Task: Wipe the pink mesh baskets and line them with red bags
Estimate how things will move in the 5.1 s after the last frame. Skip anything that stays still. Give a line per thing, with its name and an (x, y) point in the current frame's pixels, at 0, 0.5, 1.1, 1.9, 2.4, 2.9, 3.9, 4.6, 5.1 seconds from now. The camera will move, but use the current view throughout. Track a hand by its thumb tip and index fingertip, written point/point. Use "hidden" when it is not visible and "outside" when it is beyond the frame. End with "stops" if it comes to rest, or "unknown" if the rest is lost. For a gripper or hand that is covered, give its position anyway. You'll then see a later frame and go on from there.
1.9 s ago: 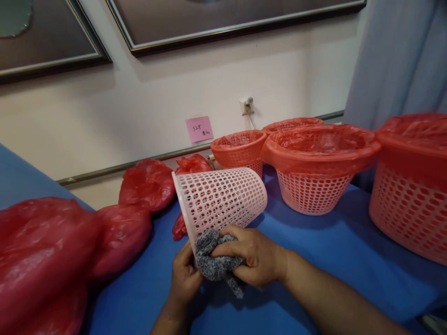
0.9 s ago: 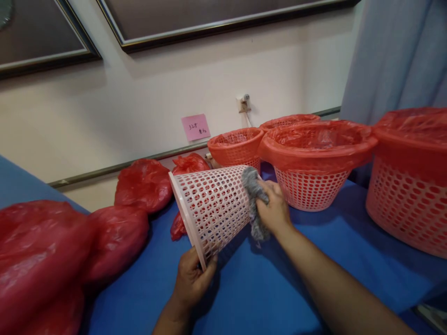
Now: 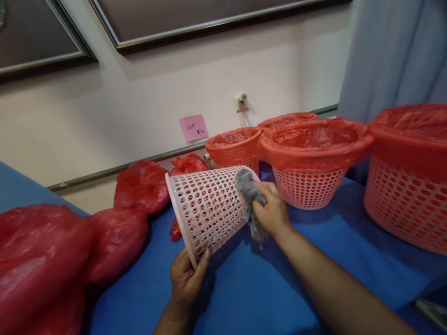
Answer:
small pale pink mesh basket: (211, 207) (213, 201) (209, 207) (210, 210) (210, 208) (213, 201) (211, 201) (218, 199) (210, 210)
grey speckled cloth: (251, 200) (209, 249) (230, 215) (255, 200) (257, 201) (209, 252) (215, 242) (211, 253) (249, 204)
left hand: (207, 252)/(209, 242) (219, 263)/(221, 264) (220, 257)/(226, 252) (213, 254)/(219, 243) (218, 257)/(225, 247) (224, 267)/(223, 268) (209, 255)/(211, 244) (221, 266)/(221, 265) (220, 259)/(228, 249)
right hand: (256, 203)/(249, 186) (226, 261)/(204, 242) (242, 225)/(228, 206) (256, 199)/(254, 180) (259, 198)/(256, 181) (227, 273)/(202, 257) (235, 250)/(213, 237) (226, 276)/(202, 256) (251, 206)/(244, 188)

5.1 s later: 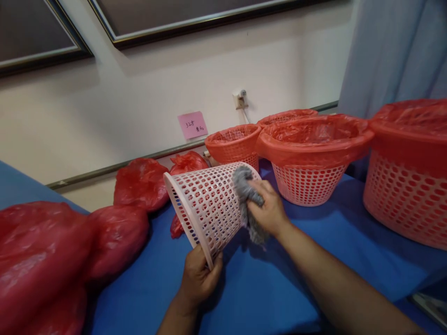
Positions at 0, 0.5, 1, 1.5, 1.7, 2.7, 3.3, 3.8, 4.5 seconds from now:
grey speckled cloth: (249, 200) (223, 243) (239, 198) (262, 194) (250, 193) (252, 193) (260, 195) (215, 257) (222, 223)
left hand: (220, 254)/(228, 244) (212, 255)/(216, 252) (217, 254)/(225, 244) (224, 254)/(232, 245) (223, 253)/(231, 244) (217, 252)/(222, 241) (222, 257)/(231, 249) (218, 267)/(219, 252) (217, 256)/(222, 249)
right hand: (251, 202)/(244, 184) (239, 244)/(218, 234) (246, 211)/(237, 189) (264, 189)/(263, 174) (252, 201)/(246, 183) (253, 199)/(249, 179) (260, 192)/(259, 175) (236, 267)/(211, 258) (235, 238)/(219, 215)

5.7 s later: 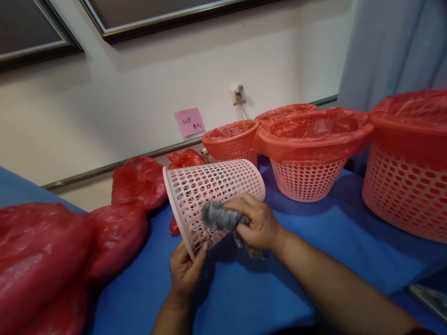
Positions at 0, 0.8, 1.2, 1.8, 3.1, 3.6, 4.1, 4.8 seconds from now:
grey speckled cloth: (227, 221) (219, 216) (239, 196) (245, 195) (217, 244) (250, 197) (215, 235) (230, 200)
left hand: (205, 245)/(208, 240) (216, 251)/(221, 246) (223, 251)/(230, 243) (204, 246)/(207, 239) (226, 255)/(228, 250) (209, 246)/(212, 238) (219, 254)/(224, 250) (219, 250)/(226, 239)
right hand: (239, 224)/(223, 209) (235, 229)/(220, 210) (246, 206)/(237, 187) (251, 201)/(243, 185) (231, 254)/(208, 242) (256, 194)/(249, 179) (229, 248)/(208, 230) (240, 217)/(229, 195)

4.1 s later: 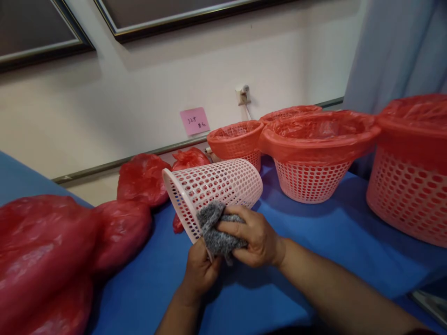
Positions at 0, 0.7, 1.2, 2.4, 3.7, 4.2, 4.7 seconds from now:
grey speckled cloth: (220, 231) (235, 198) (213, 258) (218, 249) (255, 195) (217, 242) (247, 199)
left hand: (223, 250)/(227, 246) (223, 246)/(230, 235) unknown
right hand: (234, 243)/(214, 225) (244, 214)/(234, 193) (231, 266)/(208, 259) (235, 262)/(212, 252) (257, 194)/(253, 178) (231, 258)/(210, 246) (255, 199)/(246, 182)

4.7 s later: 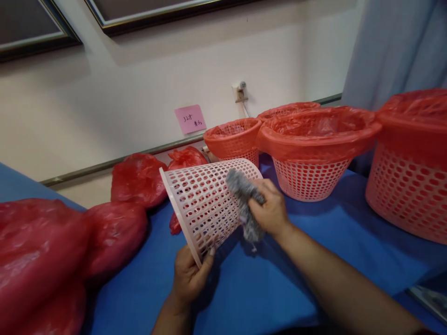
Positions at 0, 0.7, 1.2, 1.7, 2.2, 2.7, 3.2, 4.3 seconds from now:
small pale pink mesh basket: (207, 202) (216, 194) (205, 205) (202, 201) (204, 198) (207, 189) stops
grey speckled cloth: (245, 200) (222, 219) (265, 188) (270, 202) (269, 208) (263, 225) (263, 227) (265, 221)
left hand: (213, 250)/(218, 236) (218, 252)/(226, 247) (191, 246)/(191, 236) (160, 200)/(155, 196) (236, 193)/(233, 178) (235, 183)/(232, 173) stops
right hand: (253, 199)/(244, 182) (234, 231)/(217, 215) (268, 179)/(265, 170) (273, 186)/(269, 180) (272, 192)/(268, 187) (261, 207)/(257, 199) (260, 210)/(258, 203) (263, 204)/(262, 196)

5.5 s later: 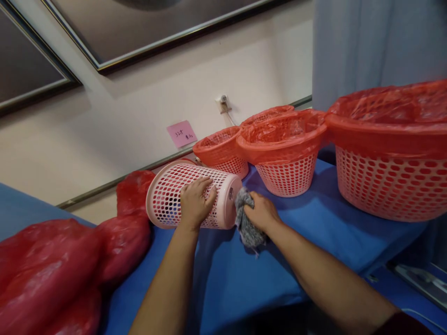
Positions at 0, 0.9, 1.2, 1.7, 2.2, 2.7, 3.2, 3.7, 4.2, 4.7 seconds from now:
grey speckled cloth: (249, 221) (241, 212) (238, 208) (244, 229) (243, 234) (247, 240) (254, 245) (249, 230) (247, 222) (247, 245)

